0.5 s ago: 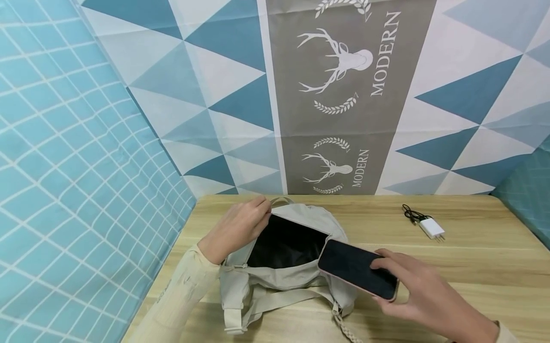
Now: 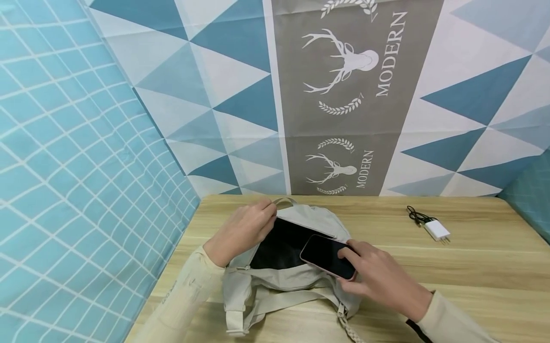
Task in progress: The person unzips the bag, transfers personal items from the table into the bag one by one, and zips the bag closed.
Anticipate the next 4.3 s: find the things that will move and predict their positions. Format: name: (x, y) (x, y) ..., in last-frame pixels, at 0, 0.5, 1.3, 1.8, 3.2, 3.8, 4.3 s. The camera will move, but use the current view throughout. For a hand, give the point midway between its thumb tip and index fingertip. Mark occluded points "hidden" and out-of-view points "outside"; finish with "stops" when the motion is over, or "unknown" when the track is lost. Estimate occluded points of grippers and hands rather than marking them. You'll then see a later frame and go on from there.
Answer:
smartphone in pink case: (330, 256) (306, 256) (286, 251) (283, 248) (282, 242) stops
left hand: (269, 220) (271, 221) (274, 223) (270, 227) (268, 231) stops
right hand: (338, 270) (312, 267) (281, 260) (280, 289) (321, 269) (390, 231) (429, 230)

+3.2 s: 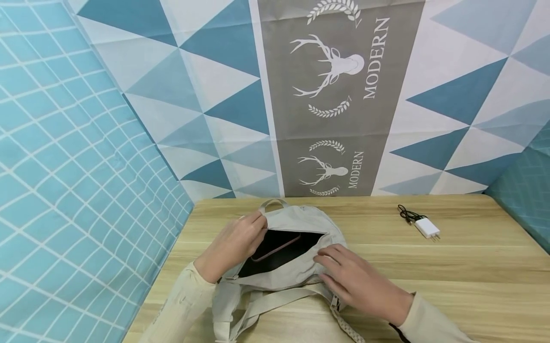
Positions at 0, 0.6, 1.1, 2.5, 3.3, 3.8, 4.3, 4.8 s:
white charger with black cable: (422, 224) (422, 224) (420, 224) (336, 251) (279, 249) (278, 246) (283, 245) (286, 247)
left hand: (260, 233) (261, 235) (261, 236) (260, 235) (262, 235) (264, 236) (263, 238) (262, 250)
right hand: (313, 269) (381, 230) (418, 228) (346, 260) (289, 257) (286, 252) (293, 259) (282, 293)

